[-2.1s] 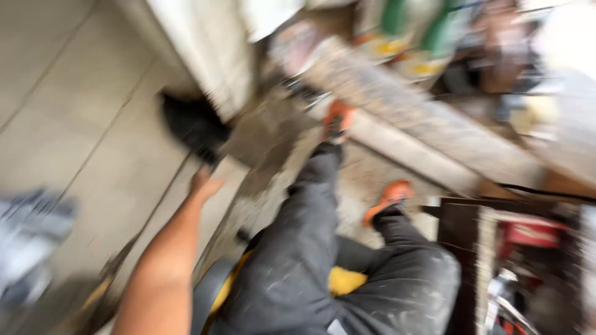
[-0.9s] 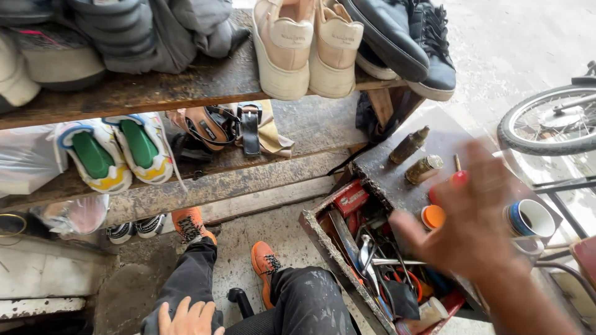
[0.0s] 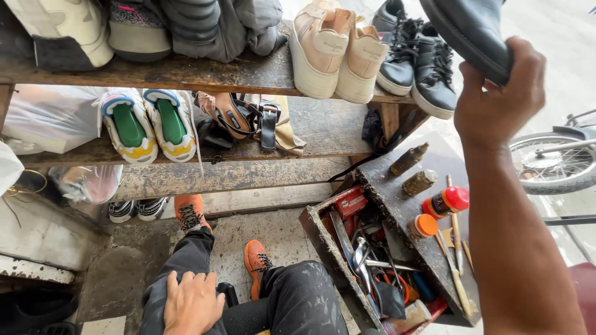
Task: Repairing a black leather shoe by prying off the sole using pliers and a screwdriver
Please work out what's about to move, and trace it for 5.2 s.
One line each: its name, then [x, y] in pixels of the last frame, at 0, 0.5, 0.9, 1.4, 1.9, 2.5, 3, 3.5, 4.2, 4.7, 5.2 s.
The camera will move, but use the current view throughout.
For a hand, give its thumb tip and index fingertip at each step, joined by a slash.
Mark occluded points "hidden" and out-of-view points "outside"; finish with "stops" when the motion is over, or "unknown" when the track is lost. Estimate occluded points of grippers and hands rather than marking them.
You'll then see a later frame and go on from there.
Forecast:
black leather lace-up shoe: [468, 33] outside outside [265, 332] outside outside outside outside outside outside outside
red-handled screwdriver: hidden hidden outside outside outside [474, 274] [476, 289] stops
metal pincer pliers: hidden hidden hidden hidden hidden hidden hidden hidden [400, 256] outside outside
left hand: [223, 295]/[212, 287] outside/[283, 284] outside outside/[271, 297] outside/[308, 318] outside outside outside outside/[194, 311] outside/[216, 331] outside
right hand: [467, 59]/[505, 43] [452, 323]/[451, 310] outside outside outside [471, 283]/[478, 280] [387, 282]/[389, 283] [358, 258]/[378, 258] [411, 281]/[423, 286] outside outside

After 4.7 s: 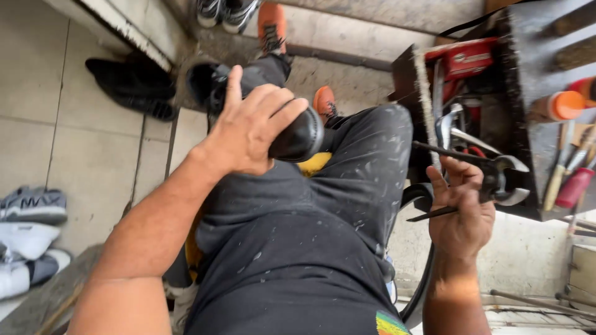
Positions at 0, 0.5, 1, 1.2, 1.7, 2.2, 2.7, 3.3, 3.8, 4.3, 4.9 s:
black leather lace-up shoe: [259, 112] [256, 121] [265, 120] [267, 121] [275, 118] [311, 130] [311, 161] [304, 165] [309, 138] [305, 131] [349, 143]
metal pincer pliers: [480, 179] [388, 183] [349, 196] [350, 198] [364, 201] [352, 169] [384, 244] [356, 242] [355, 203] [350, 189] [416, 175]
left hand: [269, 152]/[302, 100] [279, 155]/[313, 131] [284, 162]/[318, 144] [285, 168]/[319, 147] [295, 176]/[340, 129] [324, 174]/[346, 103] [310, 211]/[351, 191] [314, 203]/[327, 205] [321, 189]/[339, 153] [316, 181]/[331, 141] [390, 199]/[396, 98]
right hand: [474, 183]/[463, 182] [385, 211]/[374, 198] [376, 217]/[339, 205] [373, 218]/[341, 213] [384, 229]/[372, 219] [345, 187]/[342, 197] [408, 268]/[371, 264] [383, 262]/[366, 265] [364, 227]/[359, 223] [355, 218]/[354, 213] [452, 211]/[426, 193]

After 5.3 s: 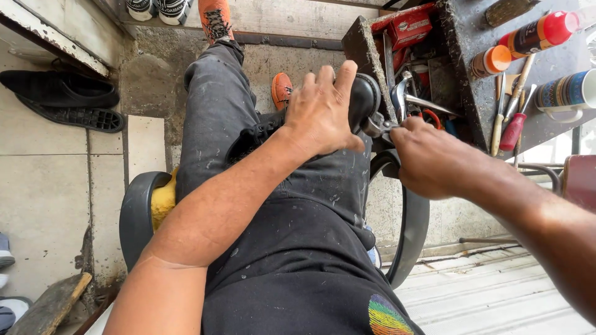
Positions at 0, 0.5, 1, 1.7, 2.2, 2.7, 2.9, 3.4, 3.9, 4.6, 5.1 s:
black leather lace-up shoe: [312, 119] [300, 135] [288, 130] [298, 120] [296, 124] [283, 112] [277, 113] [274, 102] [222, 121] [201, 130] [214, 119]
metal pincer pliers: [384, 130] [362, 150] [328, 143] [354, 120] [352, 143] [324, 138] [314, 133] [327, 114] [271, 118] [255, 139] [265, 129]
left hand: [362, 154]/[349, 75] [328, 163]/[344, 88] [311, 151]/[333, 78] [328, 113]/[327, 51] [324, 127]/[339, 70] [301, 142]/[314, 47] [278, 153]/[293, 49] [297, 112]/[258, 31] [247, 123]/[200, 52] [212, 117]/[183, 68] [233, 110]/[200, 66]
right hand: [398, 167]/[400, 157] [380, 169]/[373, 159] [317, 153]/[319, 159] [380, 142]/[371, 135] [373, 164]/[365, 155] [322, 148]/[317, 151] [305, 147]/[302, 151] [353, 138]/[336, 127] [299, 131]/[284, 136] [276, 155]/[258, 149] [289, 152]/[265, 154]

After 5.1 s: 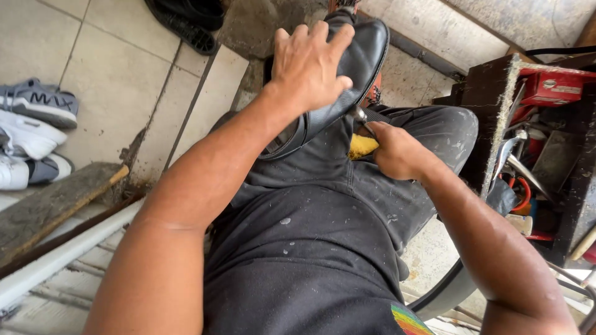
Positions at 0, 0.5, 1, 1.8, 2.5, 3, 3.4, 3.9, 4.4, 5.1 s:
black leather lace-up shoe: [328, 91] [324, 88] [331, 80] [342, 66] [339, 59] [362, 73] [368, 73] [363, 76] [364, 77] [354, 80]
metal pincer pliers: [367, 123] [361, 141] [340, 139] [356, 129] [337, 118] [362, 151] [366, 150] [377, 146] [370, 143] [362, 141]
left hand: [351, 91]/[344, 34] [320, 116]/[298, 48] [325, 113]/[305, 45] [339, 108]/[320, 62] [317, 72]/[305, 51] [351, 107]/[336, 87] [352, 113]/[343, 84] [345, 106]/[333, 97] [348, 110]/[337, 97] [338, 96]/[322, 98]
right hand: [380, 156]/[354, 146] [386, 159]/[361, 157] [358, 163]/[342, 161] [368, 157]/[363, 155] [345, 135]/[339, 120] [386, 177]/[355, 170] [384, 184]/[356, 172] [402, 175]/[385, 169] [389, 172]/[377, 164] [376, 169]/[372, 165]

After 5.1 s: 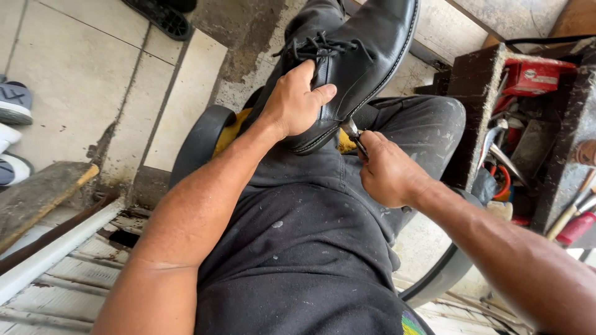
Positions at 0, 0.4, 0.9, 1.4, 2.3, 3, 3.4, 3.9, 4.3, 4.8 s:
black leather lace-up shoe: [349, 73] [328, 51] [262, 14] outside [315, 111] [329, 126] [319, 120] [311, 104] [319, 114] [321, 117]
metal pincer pliers: [356, 137] [336, 121] [353, 98] [421, 57] [372, 115] [369, 139] [355, 141] [344, 130] [361, 136] [376, 136]
left hand: [331, 89]/[315, 91] [310, 72]/[314, 58] [243, 11]/[245, 19] [299, 62]/[289, 66] [325, 87]/[324, 83] [349, 116]/[337, 101] [364, 75]/[330, 82] [361, 63]/[325, 66] [374, 78]/[343, 79] [383, 92]/[358, 91]
right hand: [370, 166]/[367, 161] [349, 143]/[338, 127] [352, 104]/[355, 102] [429, 70]/[422, 84] [398, 145]/[368, 127] [390, 161]/[373, 165] [374, 167]/[363, 162] [347, 148]/[338, 138] [371, 160]/[344, 153] [397, 163]/[362, 157]

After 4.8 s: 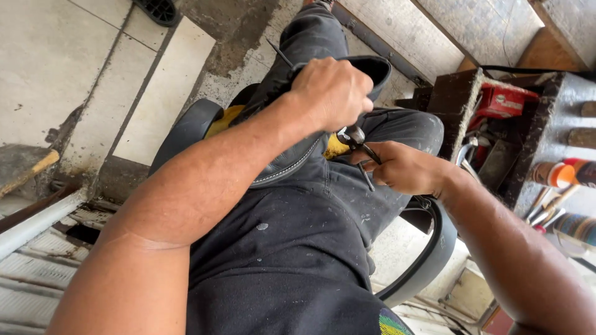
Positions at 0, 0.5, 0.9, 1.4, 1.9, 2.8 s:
metal pincer pliers: [363, 149] [361, 149] [360, 145] [354, 145] [351, 144] [346, 144]
left hand: [373, 108]/[349, 104] [382, 109]/[361, 108] [385, 101]/[358, 100] [381, 93]/[347, 85] [379, 91]/[343, 84] [365, 83]/[326, 80]
right hand: [381, 178]/[349, 168] [375, 173]/[360, 166] [371, 175]/[348, 168] [366, 168]/[359, 162] [360, 170]/[357, 161] [358, 166]/[353, 163]

